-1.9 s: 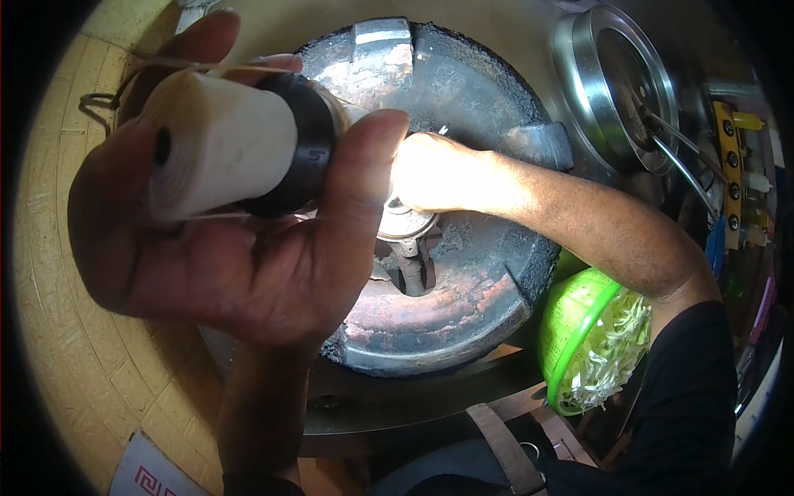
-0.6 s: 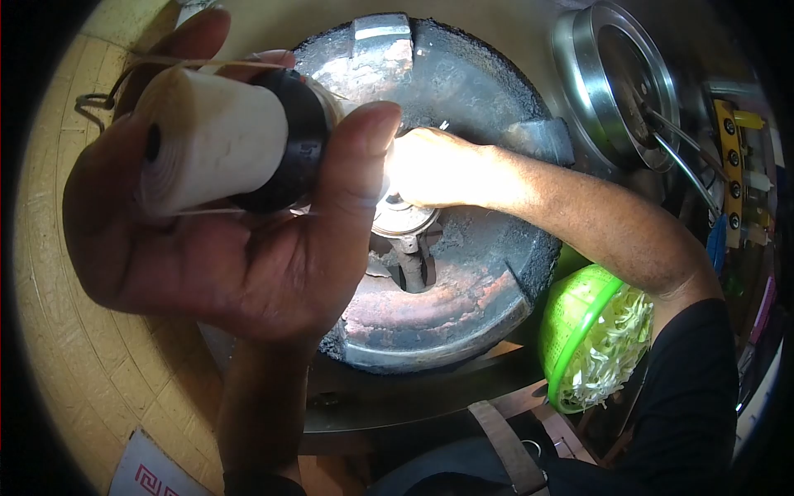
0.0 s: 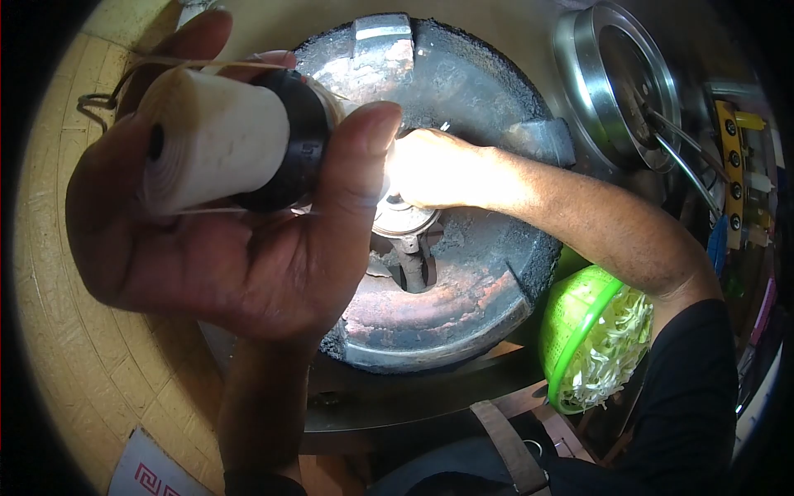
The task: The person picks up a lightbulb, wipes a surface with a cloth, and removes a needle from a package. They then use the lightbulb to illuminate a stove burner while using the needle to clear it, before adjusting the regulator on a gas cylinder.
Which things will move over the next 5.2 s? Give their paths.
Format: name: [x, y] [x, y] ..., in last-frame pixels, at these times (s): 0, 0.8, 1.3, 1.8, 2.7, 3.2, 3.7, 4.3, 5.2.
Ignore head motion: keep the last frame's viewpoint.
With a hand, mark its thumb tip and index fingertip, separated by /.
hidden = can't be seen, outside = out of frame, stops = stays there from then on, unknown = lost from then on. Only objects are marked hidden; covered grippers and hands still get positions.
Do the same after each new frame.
left hand: [356, 112]/[158, 56] [368, 110]/[168, 58] [364, 109]/[162, 61] [362, 111]/[194, 48] [372, 110]/[207, 38] [375, 105]/[175, 51] [374, 107]/[197, 43] [375, 113]/[200, 40] [373, 115]/[211, 34]

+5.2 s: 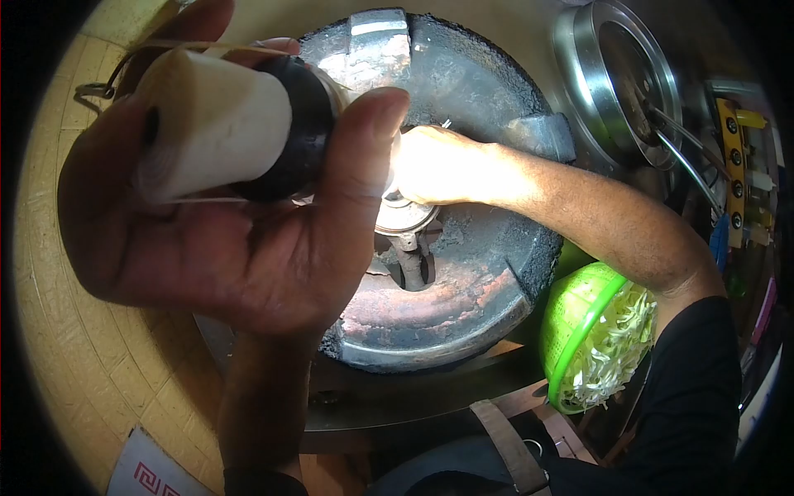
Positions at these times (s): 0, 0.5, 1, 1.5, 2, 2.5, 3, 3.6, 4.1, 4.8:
lightbulb in white and black socket: [268, 126] [267, 130] [267, 131] [266, 132] [268, 132] [265, 135] [269, 138] [261, 137] [194, 160] [162, 217]
left hand: [362, 107]/[195, 28] [362, 104]/[185, 38] [358, 107]/[175, 40] [354, 104]/[202, 35] [356, 103]/[216, 34] [361, 103]/[204, 39] [359, 108]/[215, 45] [358, 109]/[216, 41] [340, 110]/[61, 131] [280, 147]/[41, 200]
right hand: [406, 184]/[378, 175] [407, 181]/[392, 176] [405, 180]/[399, 177] unknown

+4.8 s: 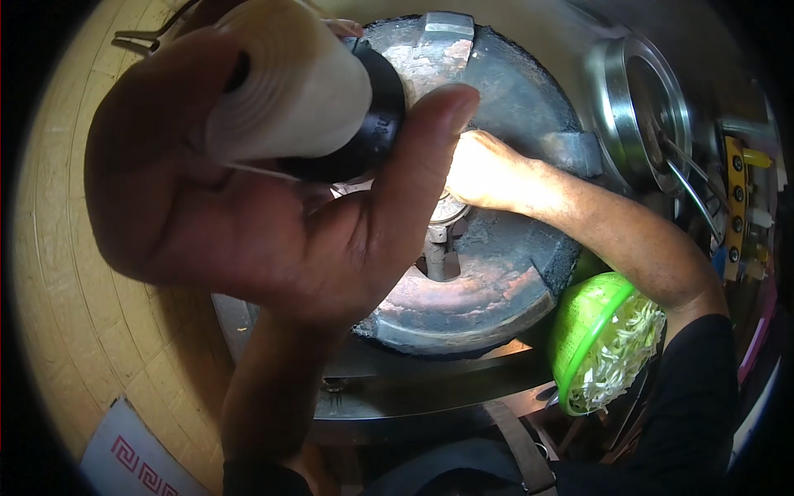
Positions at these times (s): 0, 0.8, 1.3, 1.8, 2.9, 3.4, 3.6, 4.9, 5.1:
lightbulb in white and black socket: [328, 99] [452, 92] [467, 101] [455, 88] [420, 64] [388, 86] [408, 81] [424, 92] [421, 91]
left hand: [434, 91]/outside [504, 102]/outside [506, 109]/outside [503, 102]/outside [475, 75]/outside [449, 82]/[323, 1] [462, 82]/outside [493, 105]/[449, 37] [489, 102]/[444, 37]
right hand: [431, 171]/[410, 165] [455, 178]/[445, 175] [453, 173]/[424, 163] [442, 170]/[419, 161] [459, 163]/[443, 139] [438, 166]/[435, 156] [438, 171]/[422, 158] [443, 169]/[437, 165] [439, 171]/[432, 165]

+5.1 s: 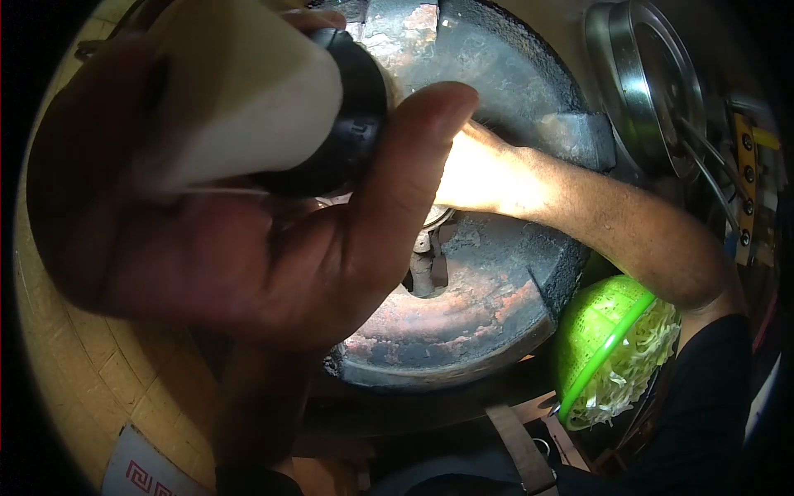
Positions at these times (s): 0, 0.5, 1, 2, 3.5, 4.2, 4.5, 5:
lightbulb in white and black socket: [293, 102] [276, 102] [290, 107] [269, 134] [270, 131] [275, 133] [271, 129] [265, 129]
left hand: [431, 93]/outside [421, 80]/outside [428, 90]/[326, 6] [437, 103]/outside [423, 106]/[266, 3] [417, 105]/[249, 0] [416, 99]/outside [422, 100]/outside
right hand: [412, 171]/[404, 164] [400, 172]/[391, 166] [406, 173]/[399, 171] [399, 176]/[391, 170] [402, 177]/[392, 166] [408, 175]/[397, 168] [399, 176]/[389, 169] [406, 176]/[389, 170]

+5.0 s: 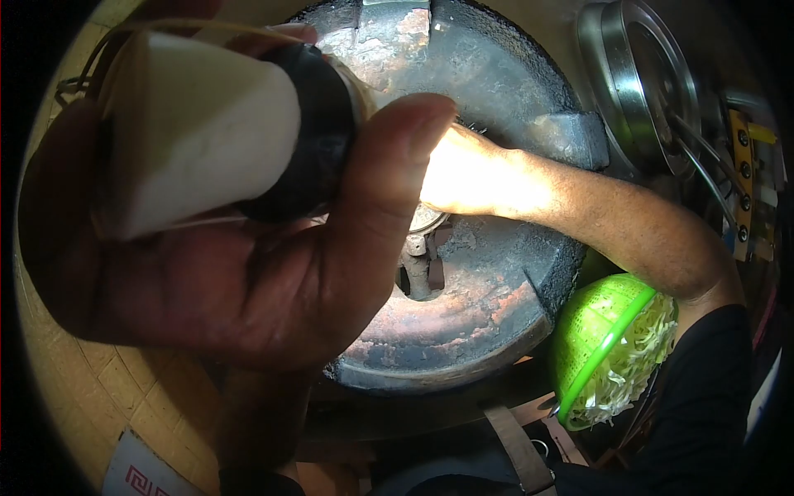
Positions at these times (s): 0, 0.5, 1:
left hand: [407, 101]/outside [401, 83]/outside [407, 84]/outside

